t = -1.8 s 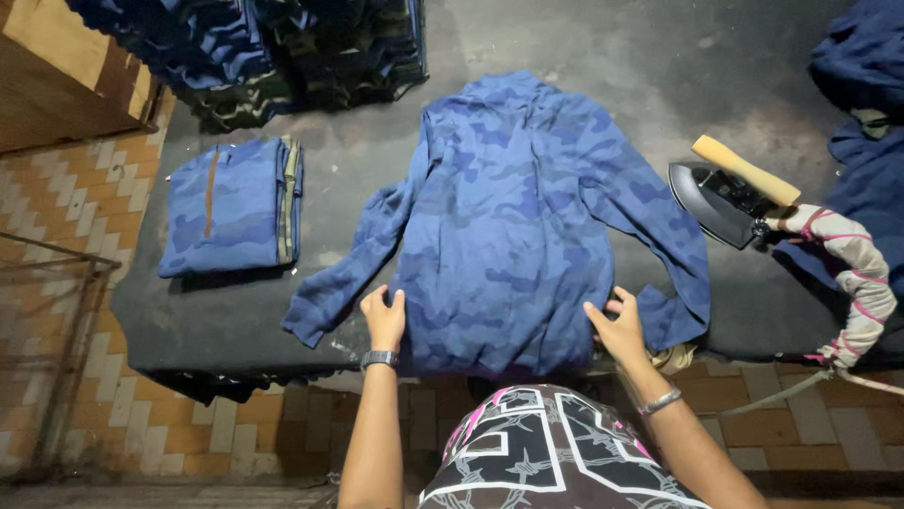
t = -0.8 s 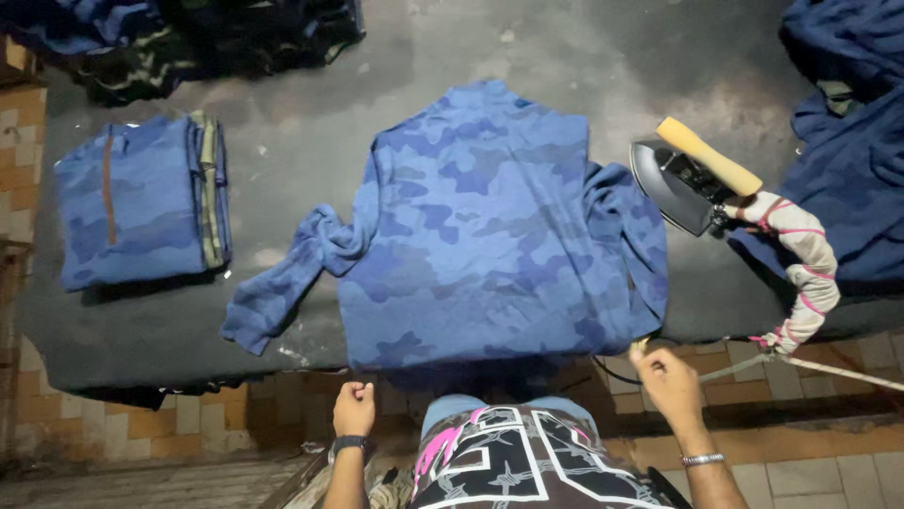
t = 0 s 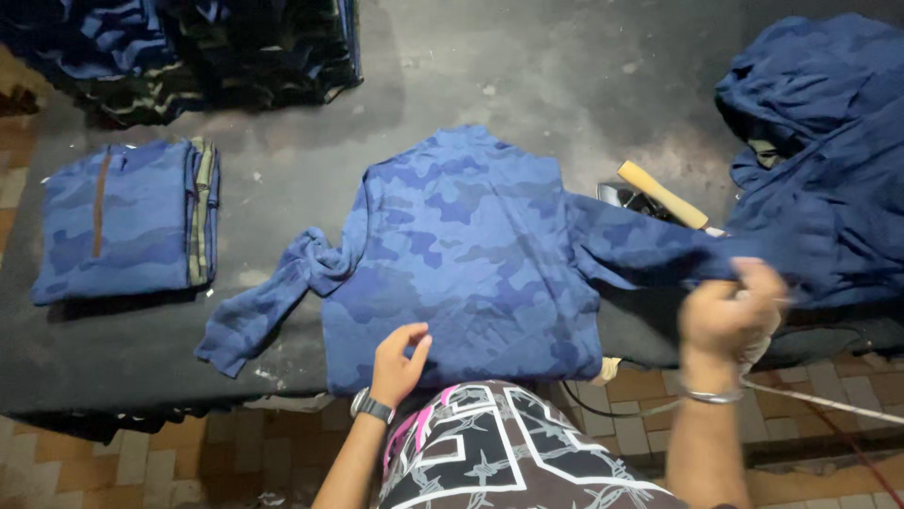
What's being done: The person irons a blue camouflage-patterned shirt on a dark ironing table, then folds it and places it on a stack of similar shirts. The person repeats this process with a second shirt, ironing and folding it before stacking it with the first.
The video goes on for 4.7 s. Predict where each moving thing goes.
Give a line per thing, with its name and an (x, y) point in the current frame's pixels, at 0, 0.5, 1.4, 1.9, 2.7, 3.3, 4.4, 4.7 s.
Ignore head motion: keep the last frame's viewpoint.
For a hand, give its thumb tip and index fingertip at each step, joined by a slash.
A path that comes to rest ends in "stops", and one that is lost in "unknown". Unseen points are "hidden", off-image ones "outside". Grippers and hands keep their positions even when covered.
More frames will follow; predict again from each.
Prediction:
blue camouflage shirt: (463, 262) (453, 252) (454, 252) (453, 243) (471, 258) (463, 250) (469, 244) (461, 245)
left hand: (427, 342)/(425, 329) (365, 285)/(388, 258) (355, 247)/(362, 235) (320, 249)/(327, 238) (332, 251)/(335, 240) (320, 245)/(330, 235) (252, 309)/(224, 298) (128, 295)/(152, 285)
right hand: (739, 263)/(741, 263) (535, 245)/(532, 233) (560, 182)/(574, 173) (564, 172)/(561, 172) (533, 222)/(544, 195) (572, 289)/(567, 278) (583, 283)/(577, 276) (569, 287)/(568, 279)

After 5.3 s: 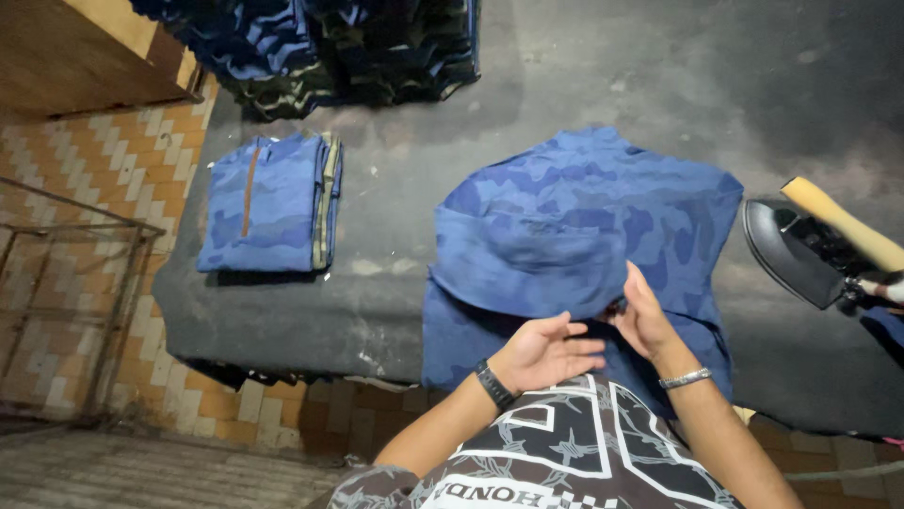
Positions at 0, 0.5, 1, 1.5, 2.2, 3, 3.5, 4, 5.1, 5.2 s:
blue camouflage shirt: (579, 262) (589, 264) (585, 274) (587, 263) (580, 292) (569, 273) (550, 278) (553, 276) (553, 300) (554, 290)
steam iron with wooden handle: (811, 247) (811, 247) (811, 247) (811, 247) (811, 247) (799, 232) (670, 202) (662, 196) (538, 262) (529, 261)
left hand: (561, 303)/(590, 311) (485, 204)/(488, 196) (442, 207)/(446, 202) (557, 244)/(573, 237) (567, 263)/(556, 228) (555, 304)/(547, 273) (552, 305)/(541, 276) (548, 305)/(539, 277) (441, 277)/(438, 273) (431, 245)/(430, 240)
right hand: (625, 281)/(612, 262) (691, 286)/(741, 263) (711, 282)/(728, 262) (649, 261)/(662, 247) (719, 384)/(731, 380) (806, 228)/(833, 215) (678, 201)/(695, 179) (665, 183)/(686, 166) (550, 250)/(552, 242) (548, 251)/(548, 239)

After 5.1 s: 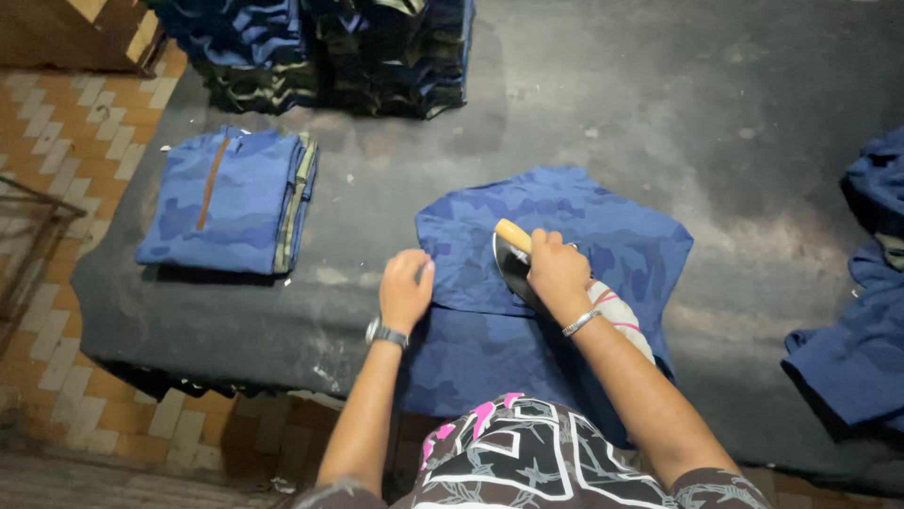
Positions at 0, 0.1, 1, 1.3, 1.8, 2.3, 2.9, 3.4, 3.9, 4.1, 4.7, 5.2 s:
blue camouflage shirt: (534, 304) (535, 295) (547, 288) (553, 280) (537, 277) (535, 284) (529, 272) (526, 274) (523, 278) (527, 272) (511, 276) (518, 271)
steam iron with wooden handle: (525, 266) (519, 262) (546, 241) (530, 211) (501, 208) (499, 213) (416, 245) (440, 244) (473, 244) (444, 282) (554, 173) (593, 147)
left hand: (431, 264)/(427, 261) (424, 232)/(424, 226) (424, 194)/(416, 190) (428, 191)/(418, 185) (413, 299)/(396, 282) (393, 302)/(384, 305) (391, 312)/(386, 320) (377, 312)/(379, 320) (387, 317)/(384, 325) (382, 317)/(381, 326) (371, 312)/(382, 326) (365, 309)/(382, 323)
right hand: (538, 256)/(541, 249) (537, 256)/(539, 245) (563, 232)/(571, 228) (546, 196)/(550, 192) (518, 188)/(523, 187) (508, 199)/(517, 195) (422, 238)/(426, 226) (445, 225)/(450, 218) (477, 231)/(486, 221) (450, 276)/(454, 255) (556, 167)/(572, 147) (604, 138)/(613, 132)

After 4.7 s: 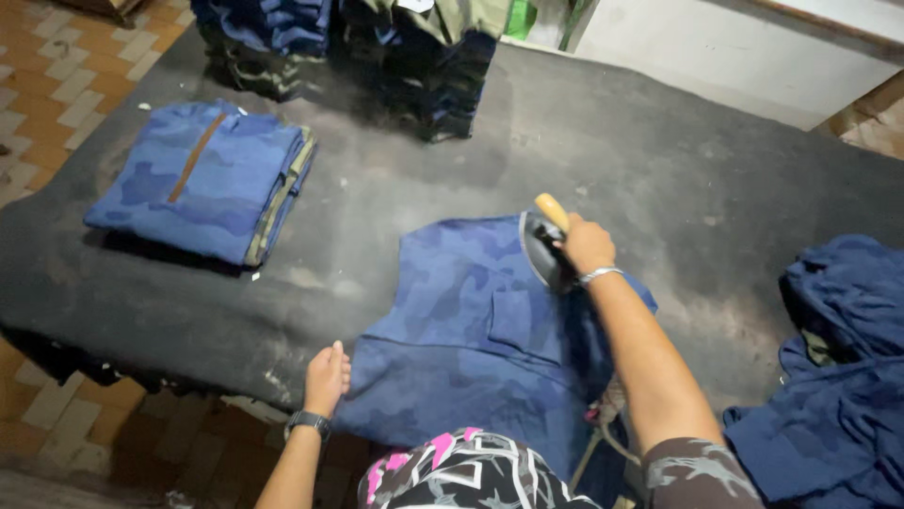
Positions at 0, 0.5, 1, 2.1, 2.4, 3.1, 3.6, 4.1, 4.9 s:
blue camouflage shirt: (487, 332) (494, 329) (516, 350) (516, 350) (505, 355) (522, 355) (508, 349) (503, 340) (500, 325)
steam iron with wooden handle: (551, 246) (591, 231) (710, 365) (745, 377) stops
left hand: (340, 342)/(348, 359) (335, 338)/(348, 356) (334, 393)/(333, 394) (559, 407)/(560, 400) (634, 464)/(636, 440) (642, 457)/(639, 441) (651, 435)/(649, 415) (632, 398)/(639, 371) (638, 371)/(642, 357)
right hand: (554, 241)/(572, 226) (602, 225)/(611, 222) (726, 358)/(739, 355) outside outside outside outside outside outside/(568, 492)

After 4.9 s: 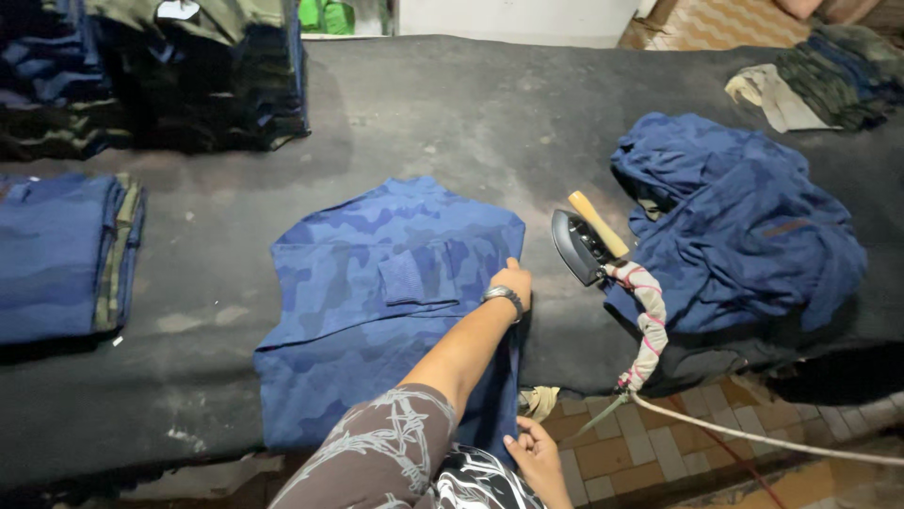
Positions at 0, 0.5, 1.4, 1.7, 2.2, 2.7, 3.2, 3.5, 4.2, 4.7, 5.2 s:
left hand: (520, 291)/(519, 278) (471, 283)/(463, 261) (458, 307)/(454, 284) (455, 307)/(449, 281) (441, 296)/(435, 274) (445, 301)/(437, 275) (449, 313)/(440, 286) (445, 316)/(437, 292) (448, 307)/(451, 286) (461, 313)/(458, 287) (433, 432)/(430, 423)
right hand: (505, 438)/(509, 419) (491, 440)/(491, 421) (462, 460)/(469, 466) (487, 427)/(497, 431) (501, 430)/(505, 435) (469, 335)/(474, 329) (441, 262)/(448, 234) (435, 257)/(446, 226) (495, 421)/(502, 411) (491, 436)/(497, 433) (472, 439)/(480, 437)

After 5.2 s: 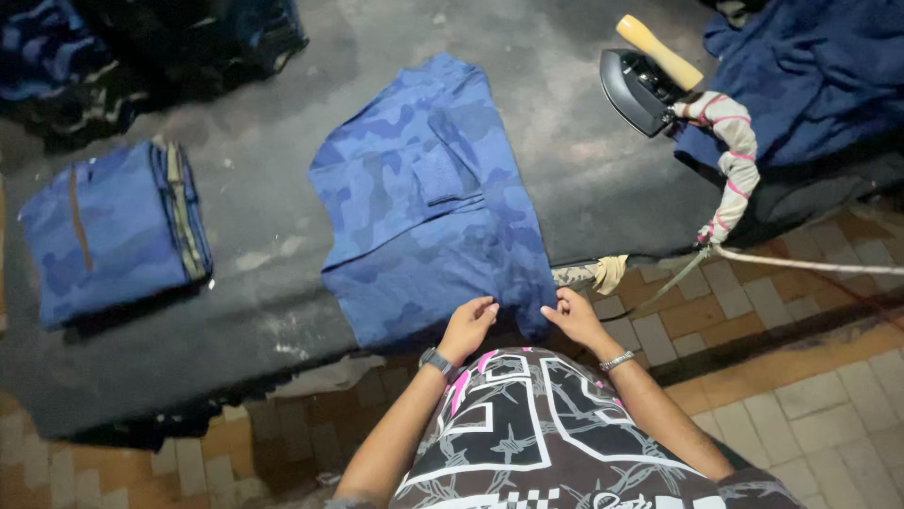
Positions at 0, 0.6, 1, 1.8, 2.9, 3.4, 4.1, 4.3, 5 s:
blue camouflage shirt: (431, 205) (423, 214) (434, 207) (456, 222) (459, 206) (463, 212) (463, 198) (451, 185) (441, 202)
left hand: (497, 306)/(495, 298) (488, 311)/(483, 319) (461, 318)/(461, 317) (336, 271)/(336, 265) (374, 208)/(351, 212) (432, 165)/(421, 176) (413, 182)/(412, 176) (424, 306)/(422, 309) (444, 354)/(425, 341)
right hand: (540, 308)/(549, 305) (535, 312)/(536, 308) (541, 341)/(550, 308) (400, 371)/(380, 352) (395, 348)/(398, 332) (458, 318)/(479, 313) (496, 306)/(492, 298) (487, 291)/(482, 286) (489, 313)/(490, 289)

